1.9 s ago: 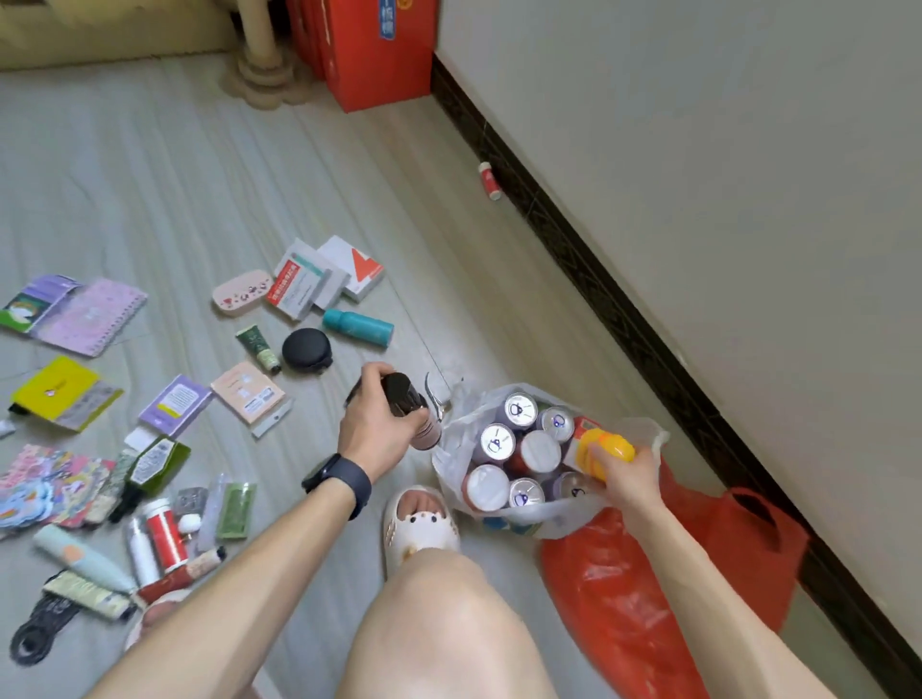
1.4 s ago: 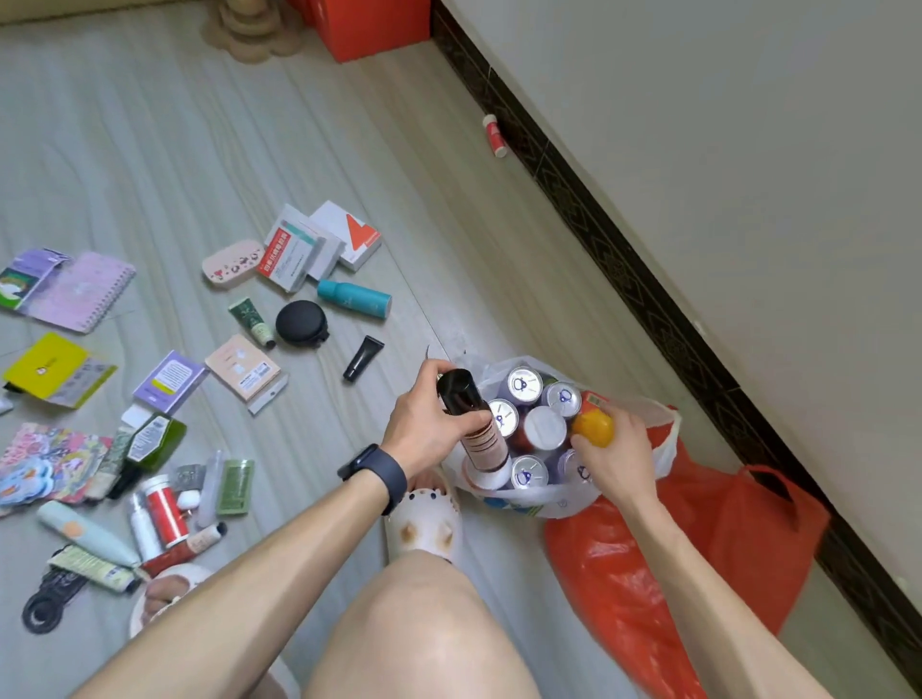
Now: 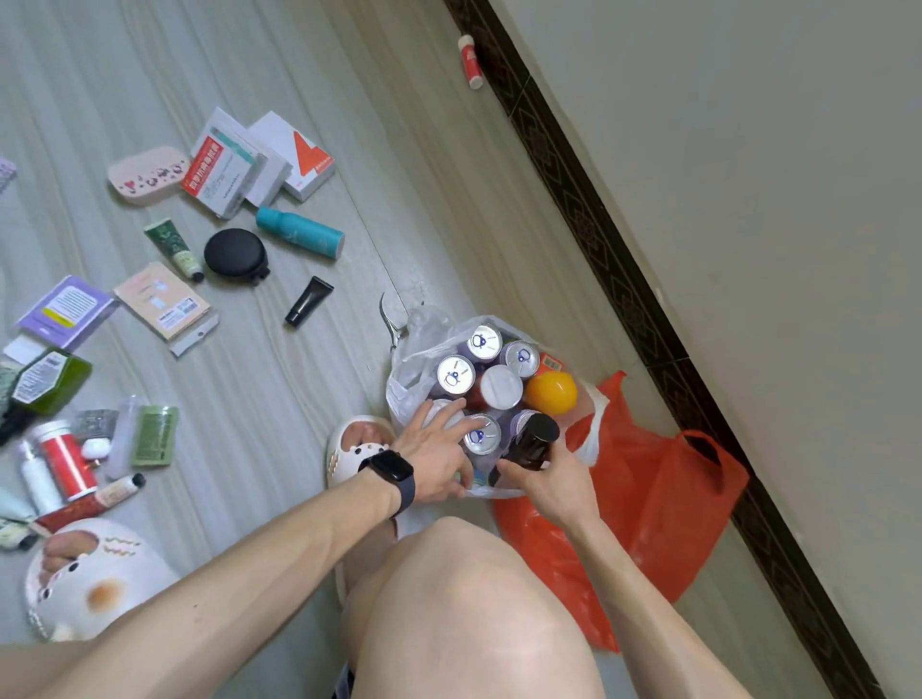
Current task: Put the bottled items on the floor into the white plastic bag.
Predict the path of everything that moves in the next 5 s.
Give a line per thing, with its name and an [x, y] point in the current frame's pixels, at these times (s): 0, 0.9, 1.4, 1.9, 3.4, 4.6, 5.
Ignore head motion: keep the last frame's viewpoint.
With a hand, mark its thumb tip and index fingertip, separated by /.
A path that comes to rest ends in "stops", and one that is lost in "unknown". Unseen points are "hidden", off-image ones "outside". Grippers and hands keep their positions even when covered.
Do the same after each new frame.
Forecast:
dark bottle with pink label: [532, 441] [568, 442] stops
white plastic bag: [490, 408] [495, 412] [512, 392] [515, 391] [511, 392] [510, 366] [510, 366]
small green case and translucent tube: [145, 435] [145, 435] [145, 435] [145, 435] [145, 435] [145, 435] [165, 418]
left hand: [471, 489]/[473, 479] [432, 378]/[425, 337] [515, 250]/[511, 277] [493, 240]/[496, 257] [473, 385]/[511, 321] [40, 490]/[20, 450] [76, 454]/[33, 446]
right hand: [500, 462]/[524, 444] [582, 435]/[610, 425] [651, 380]/[658, 351] [702, 393]/[700, 370] [550, 455]/[582, 358] [168, 442]/[113, 395] [171, 439]/[150, 432]

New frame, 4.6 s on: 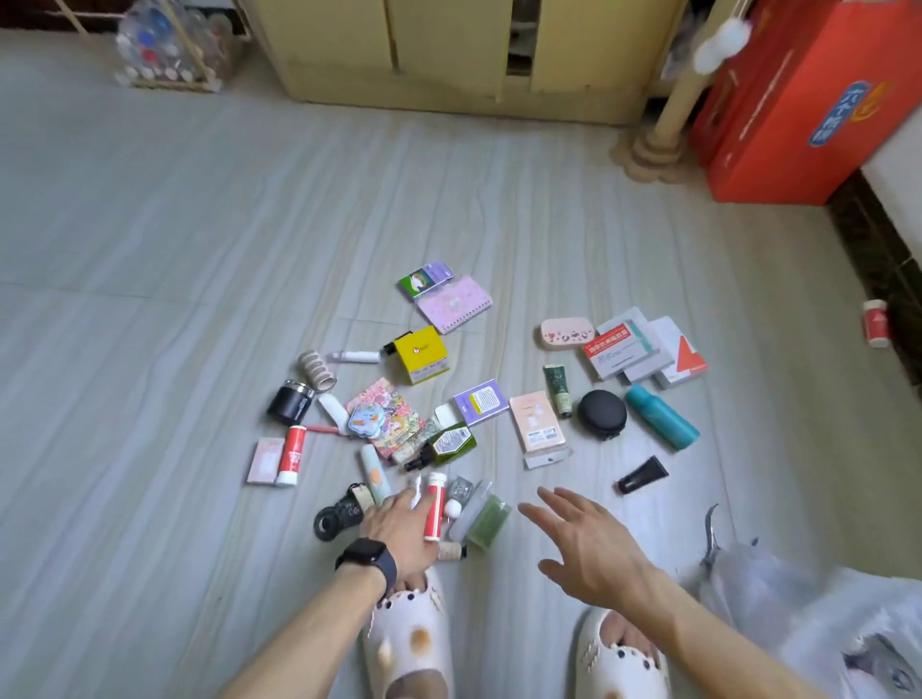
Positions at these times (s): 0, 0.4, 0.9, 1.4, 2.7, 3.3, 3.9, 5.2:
white plastic bag: [814, 627] [814, 627] [814, 627] [814, 627] [814, 627] [777, 660] [826, 677] [822, 684]
red tube bottle and slim white bottle: [432, 507] [432, 507] [441, 481] [668, 446] outside outside hidden hidden
small green case and translucent tube: [483, 519] [504, 516] [532, 512] outside hidden [830, 650] stops
left hand: [445, 533]/[438, 493] [446, 508]/[422, 484] [449, 499]/[436, 488] [662, 477]/[653, 451] outside [836, 595]/[843, 582] [901, 584]/outside [812, 677]/[850, 624]
right hand: [541, 556]/[520, 494] [502, 536]/[487, 519] [538, 534]/[547, 491] outside outside outside outside outside

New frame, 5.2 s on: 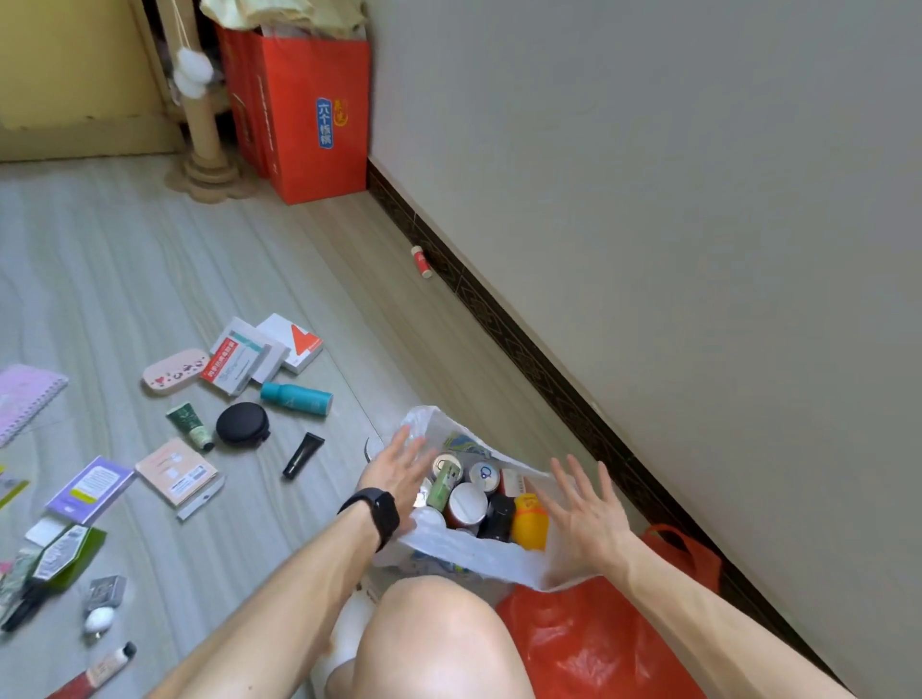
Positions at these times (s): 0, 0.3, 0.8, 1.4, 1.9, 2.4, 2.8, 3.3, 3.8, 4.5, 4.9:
white plastic bag: [475, 504] [477, 518] [453, 491] [453, 491] [453, 491] [453, 491] [453, 491] [453, 491] [453, 491] [485, 521] [485, 516]
small clear bottle with round white cap: [102, 602] [102, 602] [102, 602] [102, 602] [153, 573] [203, 543] [424, 517] [471, 497] stops
red and pink tube with black cap: [92, 676] [92, 676] [92, 676] [92, 676] [105, 668] [102, 610] [202, 453] [407, 433] [482, 497] [516, 503] [442, 487]
left hand: [415, 511]/[426, 461] [393, 518]/[434, 448] [358, 474]/[356, 422] outside [93, 682]/[72, 657] [101, 612]/[88, 598] [212, 462]/[195, 447] [417, 445]/[401, 433] [495, 502]/[483, 494] [419, 515]/[405, 499] [376, 485]/[415, 438]
right hand: [540, 573]/[535, 473] [558, 591]/[575, 487] [431, 506]/[433, 445] [44, 582]/[18, 524] [119, 610]/[60, 614] [192, 556]/[195, 543] [411, 516]/[421, 501] [467, 508]/[476, 494] [498, 490]/[493, 483] [539, 490]/[541, 498] [434, 482]/[442, 483]

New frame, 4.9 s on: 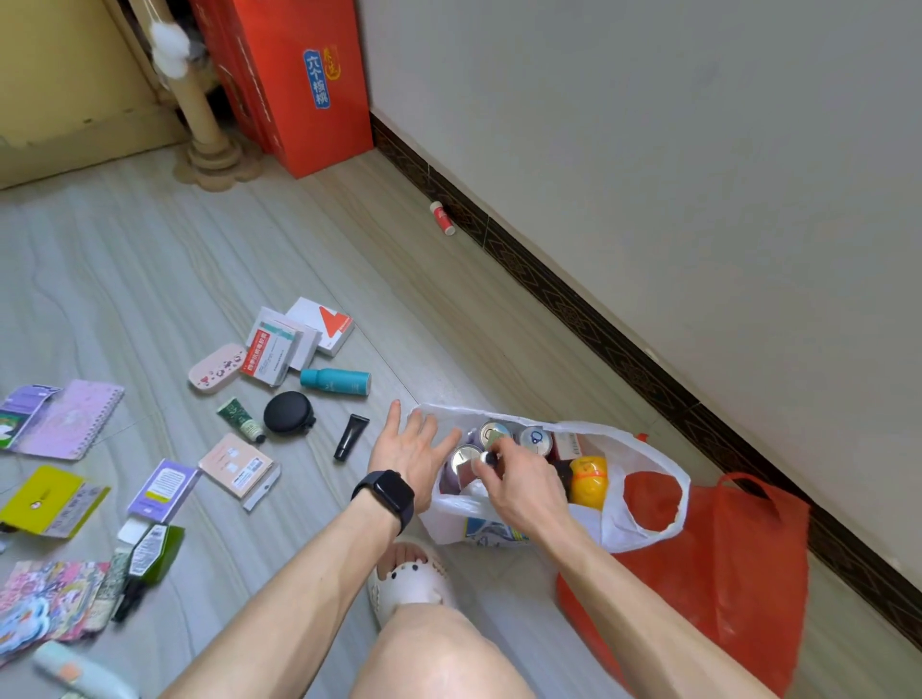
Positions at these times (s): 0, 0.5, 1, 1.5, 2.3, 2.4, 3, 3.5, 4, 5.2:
white plastic bag: [540, 483] [534, 486] [409, 449] [409, 449] [409, 449] [409, 449] [409, 449] [409, 449] [409, 449] [533, 469]
green bottle with white label and black cap: [148, 558] [148, 558] [148, 558] [148, 558] [171, 564] [164, 566] [238, 452] [398, 448] [511, 495] [475, 474]
flat peach packet: [239, 470] [239, 470] [239, 470] [239, 470] [244, 481] [249, 499] [465, 473] hidden hidden hidden
left hand: [422, 468]/[456, 415] [443, 475]/[455, 425] [183, 471]/[187, 420] [72, 630]/[47, 585] [150, 592]/[180, 541] [152, 592]/[178, 540] [227, 471]/[254, 399] [388, 474]/[390, 395] [497, 488]/[490, 446] [408, 450]/[402, 466]
right hand: [481, 459]/[490, 459] [536, 513]/[527, 479] [348, 461]/[327, 418] [190, 498]/[172, 463] [257, 511]/[250, 472] [268, 534]/[248, 492] [474, 527]/[457, 479] [465, 456]/[494, 467] [517, 484]/[519, 479] [466, 478]/[477, 457]

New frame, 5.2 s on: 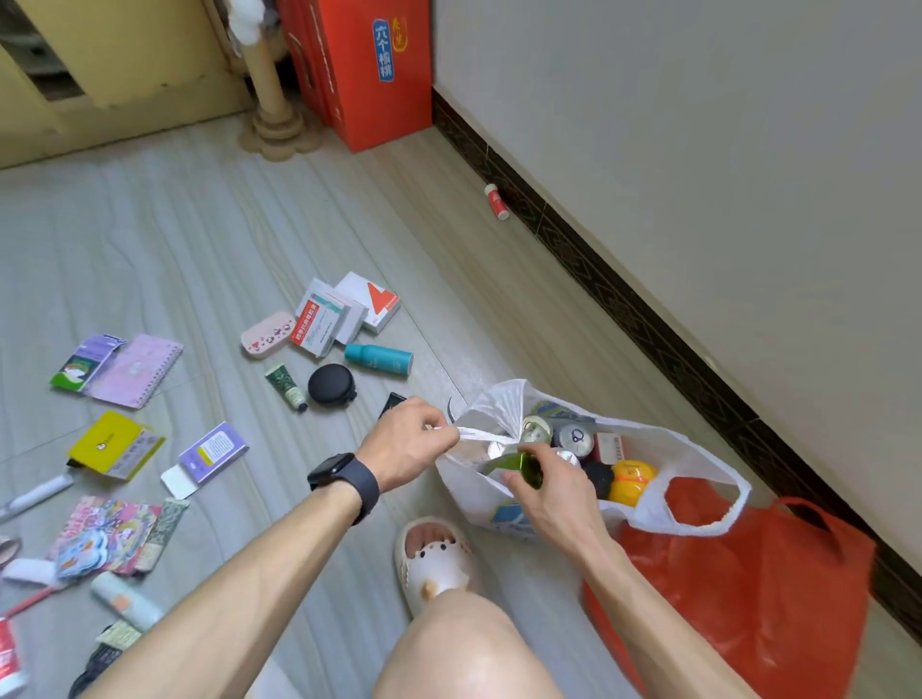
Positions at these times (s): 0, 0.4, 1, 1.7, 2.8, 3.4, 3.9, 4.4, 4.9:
white plastic bag: [576, 468] [566, 485] [569, 469] [571, 478] [577, 459] stops
purple box with yellow and white label: [212, 453] [212, 453] [212, 453] [212, 453] [212, 453] [217, 445] [238, 446] [388, 388] [523, 423]
round black zip case: [331, 385] [331, 385] [331, 385] [331, 385] [331, 385] [324, 386] [297, 430] [590, 492] [592, 427]
left hand: [452, 434]/[444, 449] [492, 423]/[481, 417] [505, 428]/[512, 398] [487, 483]/[513, 391] [147, 509]/[133, 453] [225, 476]/[180, 437] [233, 467]/[213, 444] [377, 420]/[361, 362] [520, 451]/[499, 395]
right hand: [506, 469]/[518, 449] [609, 487]/[611, 473] [667, 470]/[670, 442] [679, 516]/[671, 440] [298, 430]/[290, 390] [320, 404]/[298, 366] [272, 448]/[273, 405] [572, 499]/[577, 460] [580, 435]/[605, 432]

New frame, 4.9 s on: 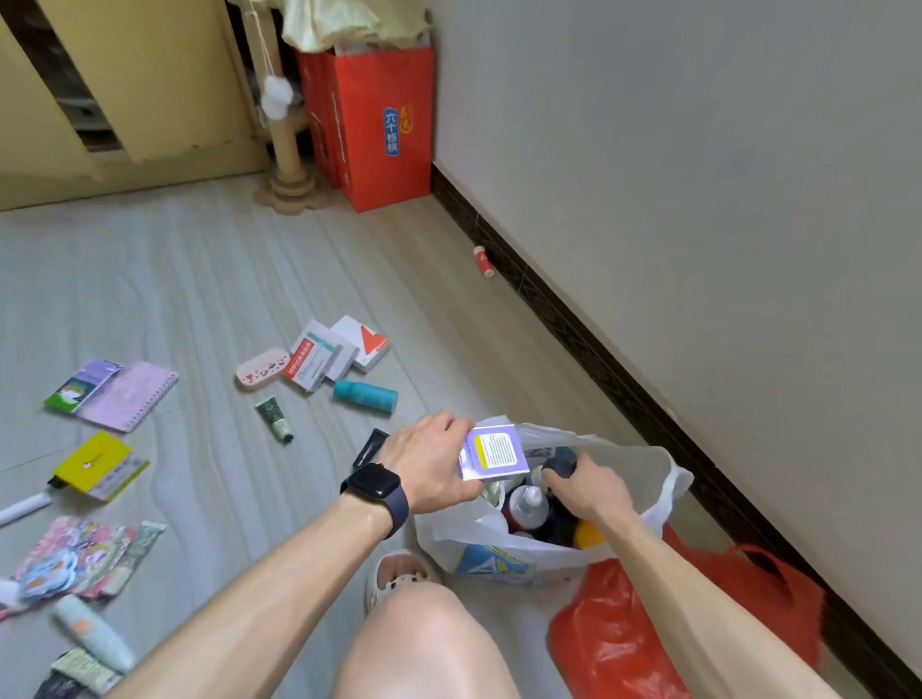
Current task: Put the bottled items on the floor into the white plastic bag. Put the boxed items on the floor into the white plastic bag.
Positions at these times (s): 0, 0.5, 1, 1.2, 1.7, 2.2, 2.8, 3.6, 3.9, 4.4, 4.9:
purple box with yellow and white label: [493, 451] [556, 473] [567, 515] [551, 528] [539, 525] stops
small black tube: [370, 447] [370, 447] [370, 447] [370, 447] [370, 447] [370, 447] [367, 447] [319, 513] [475, 493] [567, 473] [510, 464]
pale yellow-green tube: [86, 670] [86, 670] [86, 670] [86, 670] [86, 670] [86, 670] [87, 663] [120, 597] [270, 462] [462, 447] [472, 458]
light blue bottle with orange mark: [94, 633] [94, 633] [94, 633] [94, 633] [94, 633] [94, 633] [94, 633] [72, 611] [88, 616] stops
left hand: [488, 475]/[473, 425] [547, 498]/[544, 440] [485, 532]/[488, 534] [485, 545]/[483, 532] [478, 485]/[470, 447] [125, 473]/[118, 434] [121, 655]/[66, 661] [120, 624]/[70, 588] [241, 495]/[250, 449] [448, 461]/[459, 411] [461, 469]/[468, 424]
right hand: [548, 471]/[572, 471] [569, 468]/[565, 461] [584, 516]/[563, 483] [581, 532]/[553, 492] [562, 510]/[551, 474] [338, 454]/[321, 421] [367, 476]/[338, 456] [291, 502]/[287, 518] [467, 480]/[450, 486] [561, 473]/[558, 466] [533, 460]/[524, 439]

